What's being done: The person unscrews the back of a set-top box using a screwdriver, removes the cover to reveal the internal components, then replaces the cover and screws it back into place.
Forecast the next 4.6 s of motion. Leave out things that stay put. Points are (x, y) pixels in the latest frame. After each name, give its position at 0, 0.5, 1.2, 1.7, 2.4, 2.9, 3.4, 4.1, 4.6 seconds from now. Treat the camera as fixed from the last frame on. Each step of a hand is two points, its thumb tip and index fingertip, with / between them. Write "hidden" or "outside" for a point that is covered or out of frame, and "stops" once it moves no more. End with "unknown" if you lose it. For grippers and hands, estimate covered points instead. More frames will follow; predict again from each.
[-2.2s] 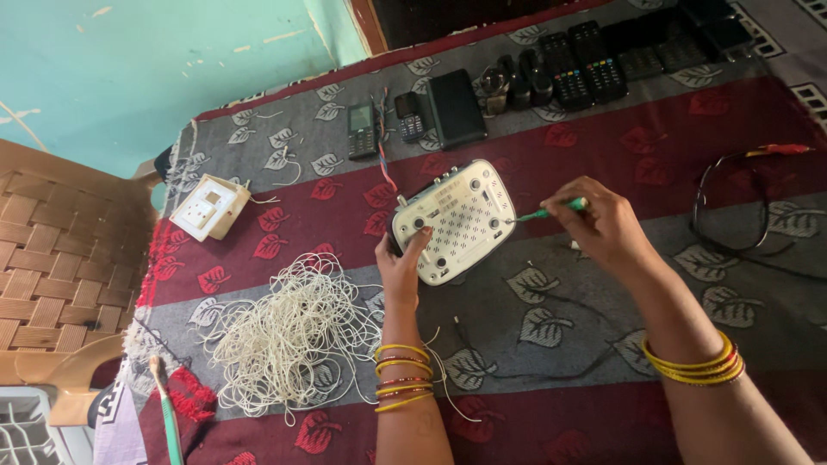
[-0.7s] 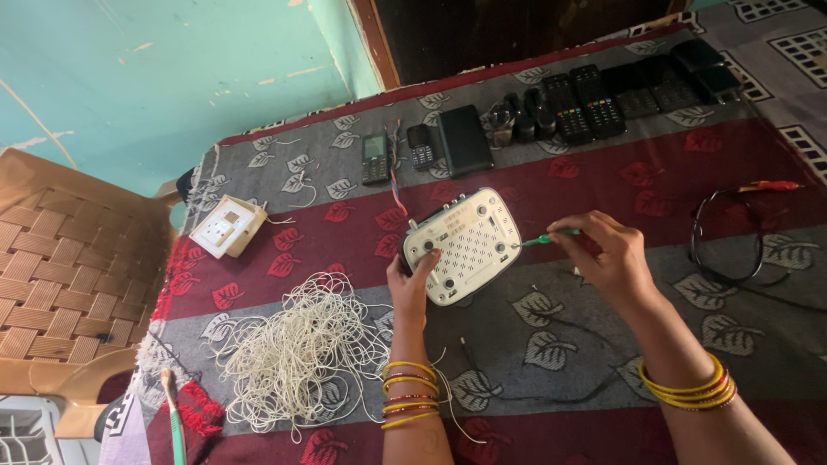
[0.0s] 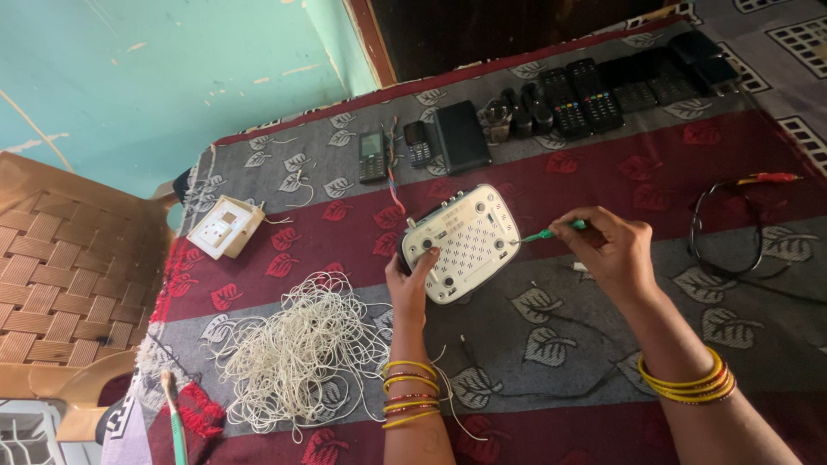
green screwdriver: (548, 234) (548, 233) (548, 240) (547, 240) (550, 238) (546, 243) (546, 244) (548, 240) (542, 250)
right hand: (559, 227)/(562, 220) (555, 226)/(559, 219) (556, 238)/(551, 227) (557, 244)/(553, 233) (555, 247)/(551, 208) (553, 243)/(553, 193) (553, 249)/(544, 199) (573, 244)/(555, 240) (567, 254)/(553, 250)

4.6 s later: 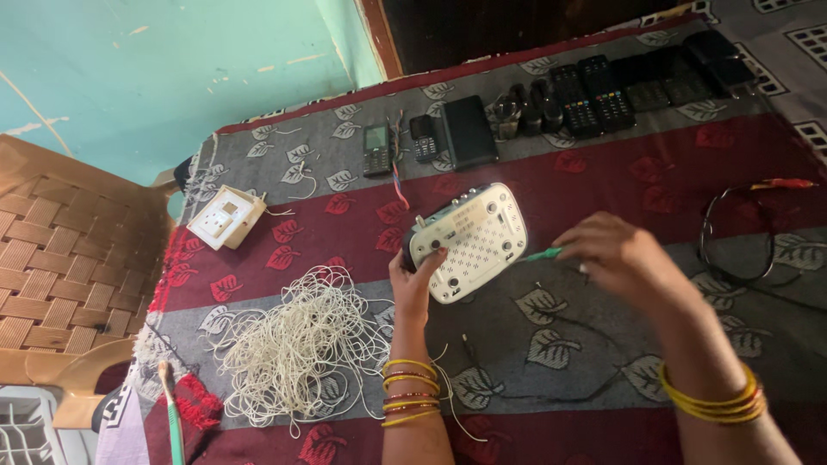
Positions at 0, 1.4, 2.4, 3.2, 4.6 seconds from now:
green screwdriver: (549, 253) (563, 236) (559, 243) (561, 247) (559, 261)
right hand: (574, 257)/(560, 253) (562, 235)/(567, 227) (555, 242)/(564, 234) (560, 253)/(564, 241) (540, 261)/(545, 250)

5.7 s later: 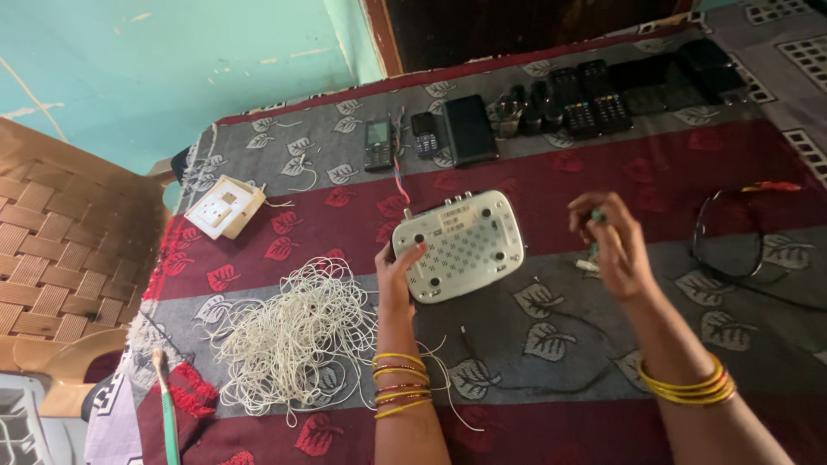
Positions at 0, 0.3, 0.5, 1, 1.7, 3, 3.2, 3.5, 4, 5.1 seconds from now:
green screwdriver: (596, 229) (585, 230) (593, 213) (545, 236) (541, 239) (545, 258) (534, 265) (537, 276) (532, 271) (518, 273)
left hand: (418, 248)/(418, 234) (423, 245)/(416, 233) (427, 246)/(422, 233) (426, 243)/(421, 232) (424, 244)/(420, 234) (436, 249)/(432, 230) stops
right hand: (593, 219)/(575, 205) (575, 213)/(585, 198) (597, 199)/(601, 202) (562, 224)/(562, 219) (555, 233)/(555, 222) (546, 263)/(555, 256) (546, 279)/(549, 271) (557, 294)/(536, 279) (539, 283)/(551, 276) (525, 280)/(525, 264)

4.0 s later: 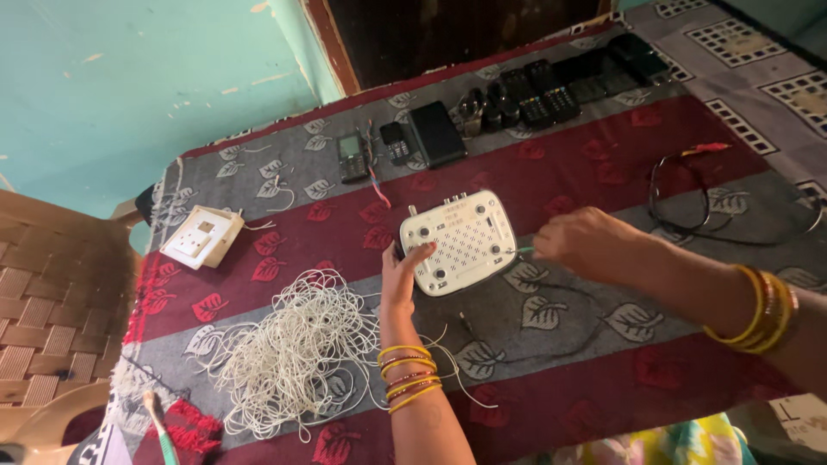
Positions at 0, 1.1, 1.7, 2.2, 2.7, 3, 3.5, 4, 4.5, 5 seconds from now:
white and black set-top box: (459, 243) (460, 248) (462, 245) (459, 271) (471, 262) (475, 265) (487, 259) (506, 222) (433, 226) (434, 228)
green screwdriver: (531, 249) (515, 257) (523, 253) (566, 203) (543, 217) (556, 213) (566, 218) (596, 198) (523, 224) (519, 254)
left hand: (429, 247)/(426, 235) (430, 254)/(403, 248) (430, 252)/(423, 242) (418, 263)/(421, 249) (419, 249)/(418, 228) (427, 246)/(424, 230) (451, 261)/(445, 233) (461, 260)/(446, 216) (421, 230)/(409, 223) (425, 231)/(414, 226)
right hand: (539, 259)/(549, 251) (523, 262)/(521, 248) (524, 258)/(525, 247) (546, 218)/(554, 228) (520, 257)/(542, 244) (527, 257)/(547, 242) (532, 260)/(558, 248) (561, 215)/(572, 217) (537, 240)/(532, 225) (522, 260)/(522, 249)

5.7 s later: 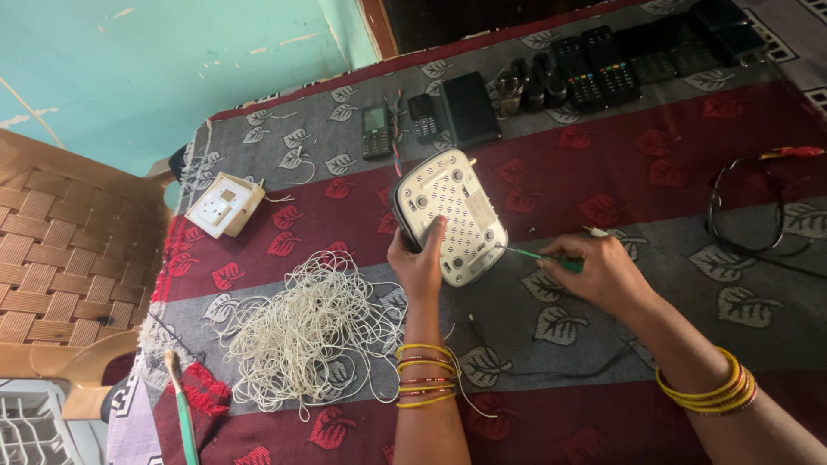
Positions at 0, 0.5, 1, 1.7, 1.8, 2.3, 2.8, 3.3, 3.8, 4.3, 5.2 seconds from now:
green screwdriver: (541, 257) (539, 261) (525, 250) (525, 241) (521, 241) (518, 247) (514, 250) (511, 247) (512, 242) stops
left hand: (438, 220)/(430, 215) (445, 223)/(439, 215) (443, 224)/(444, 218) (436, 221)/(438, 212) (436, 219)/(439, 212) (439, 223)/(439, 216) (441, 227)/(440, 219) (444, 220)/(445, 213) stops
right hand: (543, 265)/(543, 255) (543, 268)/(544, 253) (530, 261)/(535, 245) (518, 248)/(542, 243) (521, 244)/(540, 243) (524, 251)/(544, 257) (546, 288)/(542, 274) (550, 287)/(544, 279) (547, 264)/(542, 255) (538, 256)/(536, 253) (538, 253)/(532, 244)

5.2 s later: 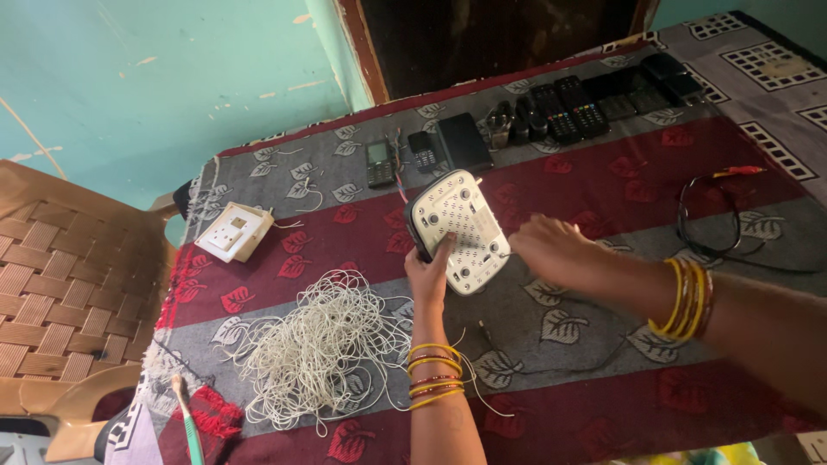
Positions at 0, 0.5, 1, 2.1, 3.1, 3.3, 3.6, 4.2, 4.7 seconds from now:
green screwdriver: (509, 251) (558, 255) (581, 210) (546, 243) (542, 250) stops
right hand: (533, 261)/(528, 254) (577, 273)/(548, 246) (579, 217)/(582, 209) (550, 244)/(568, 219) (546, 252)/(554, 231) stops

